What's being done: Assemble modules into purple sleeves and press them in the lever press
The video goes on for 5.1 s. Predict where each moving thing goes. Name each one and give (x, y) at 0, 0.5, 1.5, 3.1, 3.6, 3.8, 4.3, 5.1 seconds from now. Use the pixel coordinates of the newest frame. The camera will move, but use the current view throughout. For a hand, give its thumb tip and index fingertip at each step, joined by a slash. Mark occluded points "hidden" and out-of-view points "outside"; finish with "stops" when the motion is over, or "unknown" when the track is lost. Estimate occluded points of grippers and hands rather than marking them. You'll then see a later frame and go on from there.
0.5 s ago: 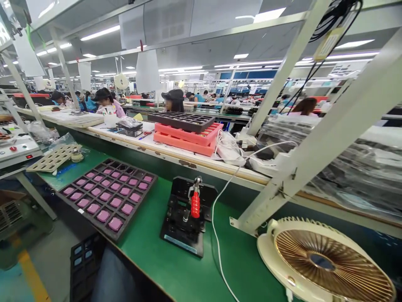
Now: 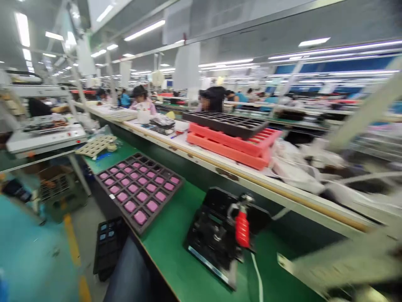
purple module with yellow-striped battery: hidden outside (190, 299) outside outside outside outside (204, 276)
red-handled press lever: (242, 228) (242, 228) (242, 228) (242, 228) (242, 228) (242, 228) (242, 228) (263, 218)
purple cover shell: hidden hidden (193, 296) outside outside outside outside (204, 276)

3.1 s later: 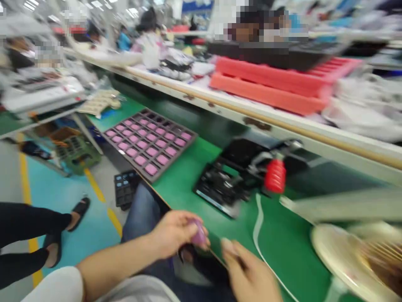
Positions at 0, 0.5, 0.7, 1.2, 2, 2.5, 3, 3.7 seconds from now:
purple module with yellow-striped battery: (198, 233) (210, 240) (215, 244) (208, 245) (219, 215) (191, 204) hidden hidden
closed purple module: hidden hidden hidden hidden hidden (223, 191) (251, 233) (201, 188)
black tweezers: hidden (216, 279) (230, 278) (232, 257) hidden hidden (262, 259) hidden
red-handled press lever: (275, 175) (275, 175) (275, 175) (275, 175) (333, 166) (365, 115) stops
purple cover shell: (199, 232) (210, 240) (216, 244) (208, 244) (219, 215) (191, 204) hidden hidden
left hand: (203, 232)/(204, 227) (210, 235)/(211, 229) (216, 235)/(215, 235) (202, 233)/(220, 242) (223, 218)/(228, 218) (191, 206)/(195, 206) (226, 198)/(239, 199) (231, 200)/(228, 195)
right hand: (197, 233)/(196, 231) (208, 250)/(210, 260) (213, 251)/(214, 265) (219, 240)/(218, 264) (329, 165)/(348, 140) (226, 198)/(223, 188) (249, 241)/(250, 228) (196, 192)/(198, 182)

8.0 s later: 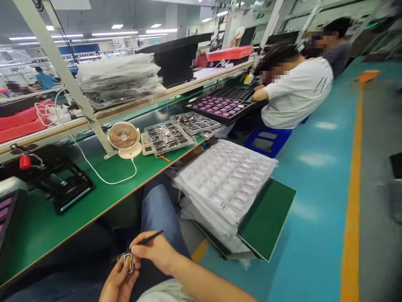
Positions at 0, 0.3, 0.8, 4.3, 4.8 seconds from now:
purple module with yellow-striped battery: (128, 262) (112, 249) (84, 213) (76, 224) (75, 222)
black tweezers: (147, 240) (142, 223) (103, 207) (99, 195) (94, 210)
thin white liner ring: (128, 261) (112, 249) (84, 212) (76, 224) (74, 222)
left hand: (132, 265)/(127, 260) (115, 246)/(118, 243) (86, 207)/(92, 205) (74, 218)/(84, 216) (74, 215)/(83, 212)
right hand: (130, 253)/(127, 253) (128, 233)/(128, 230) (93, 214)/(84, 210) (104, 180)/(92, 199) (88, 220)/(75, 218)

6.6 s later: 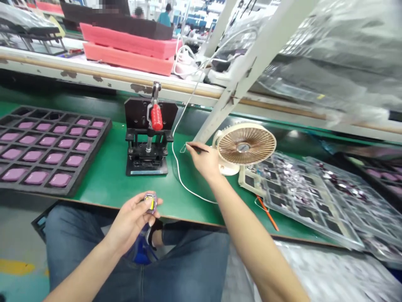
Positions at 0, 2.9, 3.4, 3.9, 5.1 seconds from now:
purple module with yellow-striped battery: (150, 203) (92, 203) (104, 211) (115, 218) (133, 213)
black tweezers: (197, 148) hidden hidden hidden (166, 222)
left hand: (153, 199)/(154, 194) (90, 209)/(102, 188) (37, 222)/(58, 198) (115, 219)/(124, 207) (134, 209)/(130, 201)

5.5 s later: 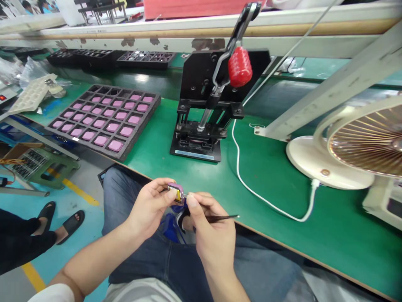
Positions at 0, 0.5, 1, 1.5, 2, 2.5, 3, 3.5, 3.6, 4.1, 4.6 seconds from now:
purple module with yellow-striped battery: (177, 194) (178, 194) (181, 199) (199, 226) (220, 253) (240, 280) (219, 231) (197, 218) (199, 219) (204, 219) (207, 220)
black tweezers: (217, 218) (217, 218) (212, 212) (217, 247) hidden outside (244, 273) (227, 260) (236, 267) (227, 267) (226, 264)
purple cover shell: hidden hidden hidden hidden hidden hidden (228, 230) (205, 218) (209, 221) stops
left hand: (178, 192)/(174, 182) (180, 194)/(174, 183) (183, 199)/(180, 186) (206, 230)/(204, 209) unknown
right hand: (189, 197)/(187, 200) (189, 200)/(186, 200) (185, 205)/(186, 203) (207, 235)/(208, 238) unknown

